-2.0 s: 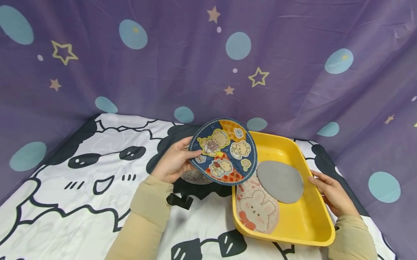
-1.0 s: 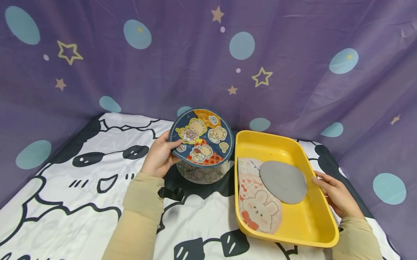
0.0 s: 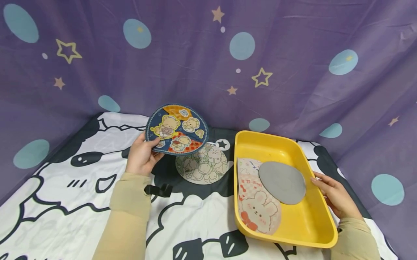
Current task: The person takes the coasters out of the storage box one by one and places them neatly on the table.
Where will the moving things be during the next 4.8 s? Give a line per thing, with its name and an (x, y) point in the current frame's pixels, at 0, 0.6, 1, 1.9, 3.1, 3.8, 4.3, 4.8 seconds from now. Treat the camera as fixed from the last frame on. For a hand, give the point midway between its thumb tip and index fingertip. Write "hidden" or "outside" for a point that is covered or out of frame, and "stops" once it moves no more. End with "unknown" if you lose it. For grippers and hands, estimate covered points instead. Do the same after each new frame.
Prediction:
blue cartoon bear coaster: (177, 130) (168, 133) (162, 135) (157, 140) (159, 150) (160, 152) stops
left hand: (154, 133) (147, 137) (141, 139) (136, 144) (138, 151) (140, 150) (137, 150) (132, 150)

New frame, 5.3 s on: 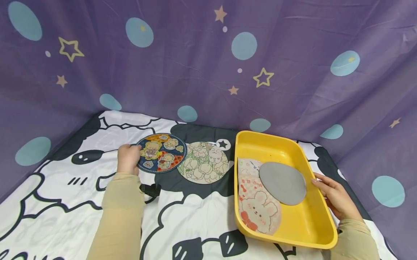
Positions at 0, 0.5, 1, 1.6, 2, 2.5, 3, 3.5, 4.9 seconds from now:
left hand: (131, 146) (136, 137) (143, 134) (153, 127) (159, 126) (165, 126) (172, 127) (179, 128) (205, 138)

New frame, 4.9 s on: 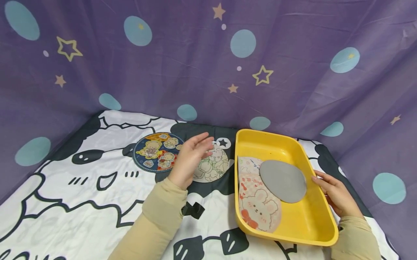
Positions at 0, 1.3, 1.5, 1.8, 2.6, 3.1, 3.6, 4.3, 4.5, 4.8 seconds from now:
left hand: (205, 137) (235, 133) (239, 134) (244, 137) (259, 144) (259, 157) (254, 159) (260, 158) stops

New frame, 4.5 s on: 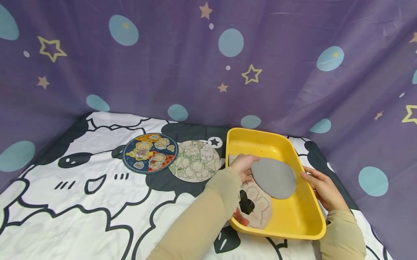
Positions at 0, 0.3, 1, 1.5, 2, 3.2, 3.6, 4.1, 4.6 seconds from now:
plain grey round coaster: (274, 178) (274, 178) (274, 179) (270, 178) (267, 177) (269, 174) (273, 172) (273, 167) (267, 152)
left hand: (251, 157) (250, 158) (251, 164) (247, 165) (248, 171) (250, 168) (255, 166) (254, 159) (242, 148)

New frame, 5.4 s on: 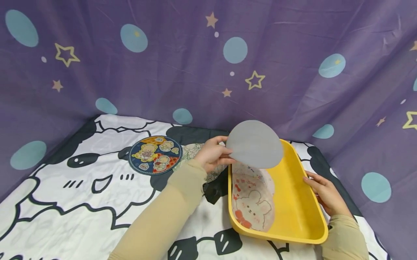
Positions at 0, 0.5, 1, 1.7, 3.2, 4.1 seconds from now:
plain grey round coaster: (255, 144) (237, 137) (221, 134) (200, 126) (155, 125) (135, 125)
left hand: (228, 144) (211, 139) (195, 136) (173, 130) (130, 134) (114, 136)

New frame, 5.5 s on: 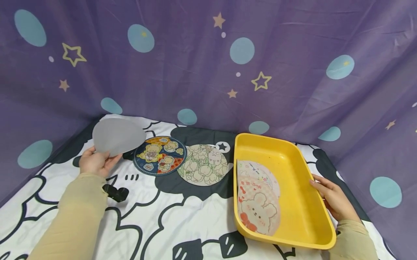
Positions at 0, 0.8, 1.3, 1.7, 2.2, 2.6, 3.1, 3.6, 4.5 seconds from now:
plain grey round coaster: (118, 136) (118, 140) (118, 144) stops

